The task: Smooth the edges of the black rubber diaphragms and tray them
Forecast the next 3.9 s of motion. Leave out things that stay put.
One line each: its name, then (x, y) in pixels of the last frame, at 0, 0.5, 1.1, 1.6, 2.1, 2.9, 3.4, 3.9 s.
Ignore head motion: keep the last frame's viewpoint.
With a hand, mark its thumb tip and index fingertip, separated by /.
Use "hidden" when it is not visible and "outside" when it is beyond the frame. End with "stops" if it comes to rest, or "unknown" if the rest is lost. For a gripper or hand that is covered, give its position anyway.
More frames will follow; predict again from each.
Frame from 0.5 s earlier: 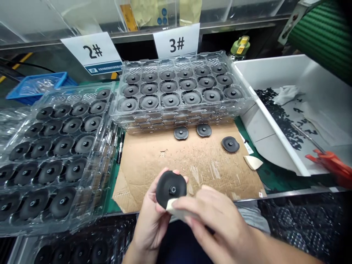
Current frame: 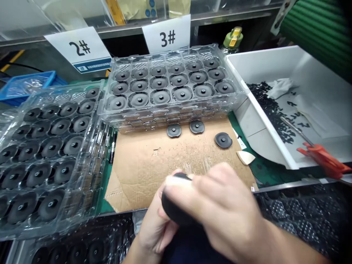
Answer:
black rubber diaphragm: (171, 194) (183, 197) (174, 187) (180, 195) (175, 194) (178, 192) (180, 191) (172, 184)
cream wedge-shaped sponge: (177, 181) (186, 165) (169, 202) (195, 190) (158, 197) (177, 176) (169, 176) (198, 178)
right hand: (196, 208)/(176, 199) (195, 173)/(181, 168) (180, 203)/(162, 190) (210, 195)/(190, 186) (183, 203)/(162, 207) (185, 184)/(166, 184) (189, 179)/(168, 183) (201, 177)/(193, 170)

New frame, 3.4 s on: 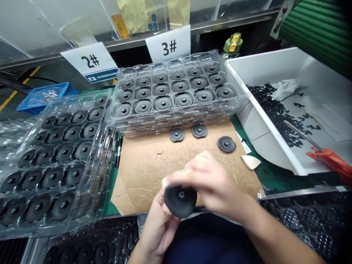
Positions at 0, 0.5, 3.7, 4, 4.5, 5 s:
black rubber diaphragm: (180, 197) (173, 190) (176, 192) (162, 182) (164, 184) (173, 189)
cream wedge-shaped sponge: (168, 182) (200, 183) (156, 186) (189, 178) (169, 197) (178, 173)
left hand: (179, 195)/(180, 178) (154, 193)/(172, 173) (166, 188)/(173, 173) (146, 193)/(159, 168) (161, 191)/(165, 168) (162, 188)/(170, 169)
right hand: (188, 184)/(168, 188) (203, 182)/(195, 175) (184, 181)/(164, 178) (196, 175)/(187, 170) (173, 201)/(155, 192) (196, 181)/(176, 176)

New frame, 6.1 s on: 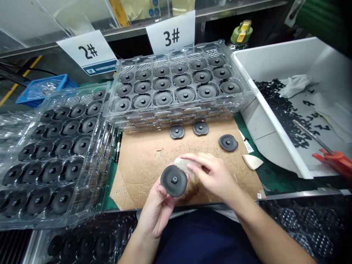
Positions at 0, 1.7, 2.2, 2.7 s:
black rubber diaphragm: (174, 180) (174, 208) (155, 196) (173, 194)
cream wedge-shaped sponge: (183, 164) (147, 202) (182, 169) (182, 169)
left hand: (161, 186)/(169, 164) (173, 207)/(175, 180) (139, 193)/(161, 178) (182, 208)/(144, 175)
right hand: (192, 167)/(181, 161) (177, 202)/(155, 199) (194, 169)/(188, 160) (196, 180)/(190, 173)

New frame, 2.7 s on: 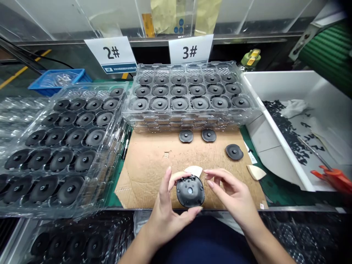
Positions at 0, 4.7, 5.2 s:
black rubber diaphragm: (190, 191) (217, 241) outside
right hand: (209, 181)/(204, 174) outside/(196, 229) outside/(210, 230)

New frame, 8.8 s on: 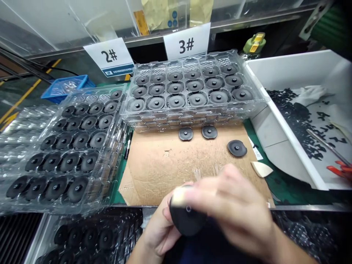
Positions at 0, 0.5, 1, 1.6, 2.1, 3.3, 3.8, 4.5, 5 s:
black rubber diaphragm: (188, 210) (180, 203) (175, 202) (168, 186) (167, 194) hidden (181, 195) (177, 186) (176, 193)
cream wedge-shaped sponge: (181, 195) (181, 180) (155, 197) (195, 170) (161, 205) (185, 183) (168, 185) (165, 191) (187, 185)
left hand: (182, 207)/(192, 187) (171, 210)/(178, 184) (170, 194)/(174, 177) (156, 193)/(164, 171) (161, 198)/(167, 175) unknown
right hand: (205, 196)/(184, 187) (188, 184)/(171, 184) (178, 195)/(155, 200) (197, 177)/(187, 166) (176, 208)/(158, 201) (192, 191)/(174, 189) (195, 180)/(175, 182) (182, 203)/(164, 196) (194, 192)/(179, 188)

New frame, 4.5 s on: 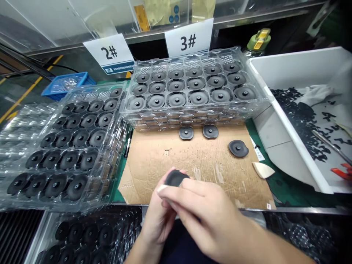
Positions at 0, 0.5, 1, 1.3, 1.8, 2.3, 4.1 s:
black rubber diaphragm: (176, 186) (176, 193) (182, 202) (176, 198) (183, 197) (175, 202) (184, 208)
cream wedge-shaped sponge: (164, 191) (187, 185) (165, 191) (193, 177) (178, 184) (156, 197) (173, 195)
left hand: (172, 190)/(174, 171) (166, 202)/(169, 174) (171, 202)/(181, 179) (162, 203)/(177, 177) (178, 200)/(183, 180) (169, 197)/(177, 176) (175, 204)/(191, 187)
right hand: (181, 204)/(163, 197) (194, 193)/(178, 188) (191, 190)/(171, 191) (203, 177)/(191, 175) (194, 188)/(172, 189) (181, 193)/(157, 198) (191, 200)/(172, 204)

